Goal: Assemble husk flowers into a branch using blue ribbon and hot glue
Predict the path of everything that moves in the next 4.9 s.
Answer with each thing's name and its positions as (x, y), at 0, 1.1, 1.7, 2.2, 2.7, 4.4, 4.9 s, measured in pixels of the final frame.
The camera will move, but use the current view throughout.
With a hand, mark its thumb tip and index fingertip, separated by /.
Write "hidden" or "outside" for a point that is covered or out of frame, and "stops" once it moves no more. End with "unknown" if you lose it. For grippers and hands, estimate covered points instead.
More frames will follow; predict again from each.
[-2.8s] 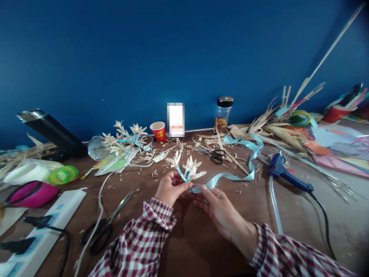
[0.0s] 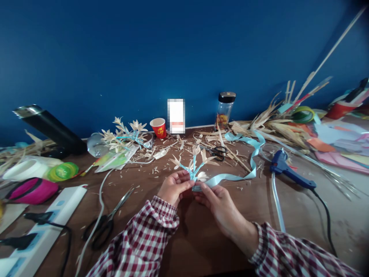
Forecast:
left hand: (195, 181)/(188, 174) (197, 179)/(190, 180) (200, 177)/(204, 180) (196, 175)/(196, 175) (197, 179)/(195, 180) stops
right hand: (202, 184)/(194, 185) (202, 183)/(196, 187) (205, 183)/(198, 178) (204, 182)/(197, 178) (205, 182)/(200, 180) (204, 183)/(198, 184) (202, 182)/(198, 184)

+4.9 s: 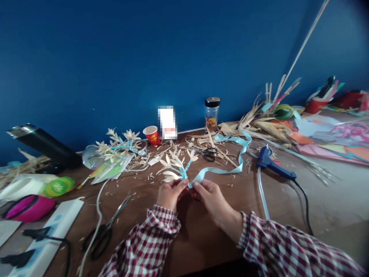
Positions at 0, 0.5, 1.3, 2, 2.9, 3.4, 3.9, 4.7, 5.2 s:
husk flower sprig with blue-wrapped stem: (180, 169) (181, 170) (170, 175) (174, 179) (172, 178) stops
long light blue ribbon: (232, 172) (234, 173) (231, 166) (232, 174) (232, 165) (230, 166) (230, 166) (225, 168) (224, 168)
blue hot glue gun: (271, 163) (271, 163) (271, 163) (271, 163) (271, 163) (287, 151) (280, 159) (201, 193) (196, 197)
left hand: (189, 179)/(186, 181) (189, 180)/(186, 179) (181, 186)/(176, 191) (179, 190)/(176, 192) (180, 189)/(175, 189) (179, 190)/(174, 191) (179, 191)/(175, 191) (176, 190)/(171, 183) (175, 190)/(169, 184)
right hand: (192, 183)/(189, 185) (192, 184)/(190, 184) (206, 171)/(208, 172) (235, 179)/(235, 183) (283, 171)/(276, 163) (300, 159)/(296, 156) (286, 160)/(272, 169) (207, 197)/(208, 206) (204, 203)/(200, 204)

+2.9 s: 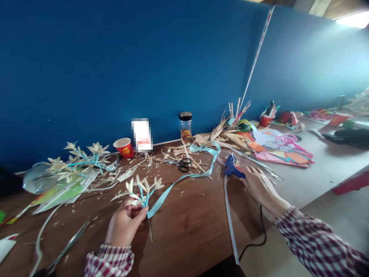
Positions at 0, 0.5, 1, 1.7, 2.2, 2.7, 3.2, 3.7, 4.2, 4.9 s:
long light blue ribbon: (202, 175) (200, 176) (199, 176) (195, 178) stops
blue hot glue gun: (234, 169) (244, 159) (236, 166) (171, 207) (165, 212) (164, 206) (164, 204) (169, 201) (166, 206) (167, 203)
left hand: (150, 205)/(145, 207) (149, 207)/(144, 209) (148, 208)/(145, 209) (146, 208)/(141, 201) stops
right hand: (243, 177)/(238, 170) (252, 165)/(250, 163) (239, 167)/(231, 175) (175, 211)/(178, 220) (172, 217)/(169, 220) (168, 210)/(176, 224) (169, 209)/(174, 222) (172, 205)/(179, 220) (170, 210)/(178, 225) unknown

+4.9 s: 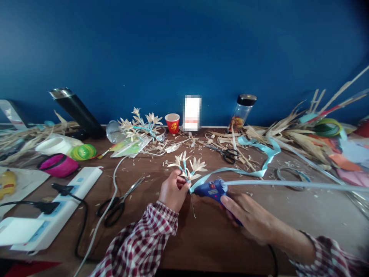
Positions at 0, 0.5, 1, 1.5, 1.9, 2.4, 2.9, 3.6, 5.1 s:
husk flower sprig with blue-wrapped stem: (187, 168) (187, 168) (187, 169) (187, 169) (188, 169) (187, 168) (188, 168) (186, 169) (195, 158)
long light blue ribbon: (250, 173) (251, 173) (250, 173) (250, 173) (251, 173) (250, 173) (251, 173) (248, 173) (258, 175)
blue hot glue gun: (217, 188) (217, 187) (217, 186) (219, 188) (220, 184) (220, 187) (241, 184) (269, 179) (306, 184)
left hand: (189, 183)/(185, 175) (190, 182)/(185, 175) (190, 182)/(185, 175) (190, 182)/(185, 175) (190, 181)/(185, 175) (190, 182)/(185, 175) (190, 182)/(185, 175) (190, 181)/(183, 173) (200, 169)/(201, 168)

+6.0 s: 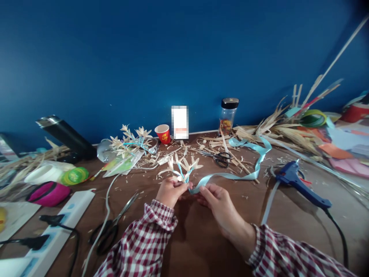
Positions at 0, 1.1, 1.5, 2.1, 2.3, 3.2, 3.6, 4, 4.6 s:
left hand: (191, 184)/(192, 187) (195, 183)/(185, 178) (195, 181)/(179, 173) (191, 176)/(177, 172) (184, 173)/(174, 174) (195, 181)/(194, 182) (196, 182)/(193, 186) (196, 183)/(189, 185) (197, 183)/(188, 185)
right hand: (199, 186)/(195, 191) (200, 187)/(198, 195) (199, 189)/(196, 192) (195, 195)/(202, 193) (197, 190)/(204, 189) (202, 184)/(200, 188) (200, 186)/(199, 192) (199, 188)/(197, 194) (199, 190)/(201, 198)

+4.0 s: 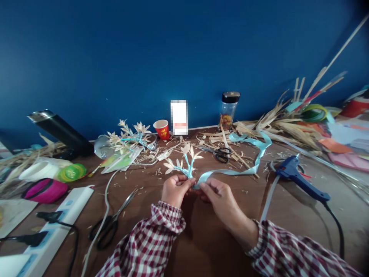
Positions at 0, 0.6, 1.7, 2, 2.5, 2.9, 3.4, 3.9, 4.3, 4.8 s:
left hand: (196, 178)/(190, 180) (197, 178)/(188, 181) (197, 176)/(197, 173) (196, 176)/(196, 176) (196, 177)/(196, 180) (197, 178)/(194, 180) (198, 178)/(193, 180) (199, 179)/(198, 175) (199, 178)/(197, 176) (199, 180)/(197, 178)
right hand: (200, 183)/(198, 189) (199, 185)/(201, 193) (198, 188)/(198, 184) (202, 181)/(199, 181) (199, 183)/(197, 187) (198, 183)/(201, 192) (197, 188)/(198, 194) (200, 185)/(201, 186) stops

